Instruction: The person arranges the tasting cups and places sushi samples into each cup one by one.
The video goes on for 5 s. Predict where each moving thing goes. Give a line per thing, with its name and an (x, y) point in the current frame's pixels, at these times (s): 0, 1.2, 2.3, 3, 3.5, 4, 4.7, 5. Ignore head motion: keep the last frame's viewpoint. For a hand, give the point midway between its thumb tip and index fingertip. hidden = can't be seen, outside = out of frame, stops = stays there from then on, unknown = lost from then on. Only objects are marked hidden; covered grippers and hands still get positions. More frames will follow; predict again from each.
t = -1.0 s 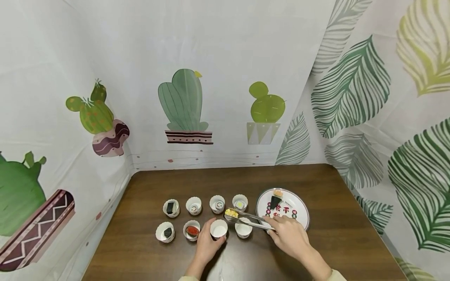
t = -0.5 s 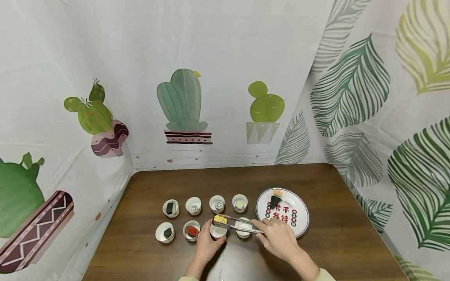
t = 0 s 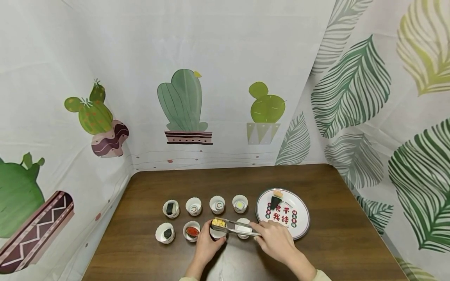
metal tongs: (241, 229) (250, 224) (288, 209) (299, 203) (299, 201) stops
left hand: (221, 230) (222, 230) (221, 230) (221, 230) (221, 230) (221, 230) (225, 223) (233, 222)
right hand: (255, 232) (263, 229) (304, 213) (316, 206) (313, 201) (308, 198) (310, 201) (310, 201)

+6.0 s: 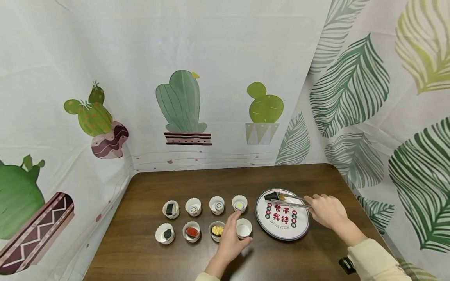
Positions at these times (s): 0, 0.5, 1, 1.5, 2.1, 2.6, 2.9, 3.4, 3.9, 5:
metal tongs: (297, 202) (300, 204) (299, 208) (290, 212) (281, 220) (273, 221) (272, 221) (270, 221) (270, 221) (294, 211)
cone-shaped seaweed hand roll: (274, 197) (274, 196) (270, 200) (263, 206) (251, 219) (247, 222) (246, 224) (246, 223) (245, 224) (246, 228)
right hand: (310, 204) (314, 206) (313, 210) (308, 214) (294, 219) (285, 217) (283, 216) (282, 216) (285, 218) (310, 220)

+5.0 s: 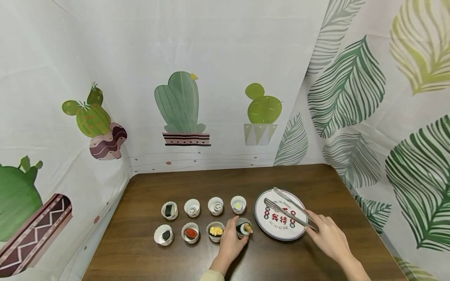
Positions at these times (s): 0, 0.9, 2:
metal tongs: (292, 211) (306, 225) (309, 227)
right hand: (309, 220) (319, 236) (321, 240)

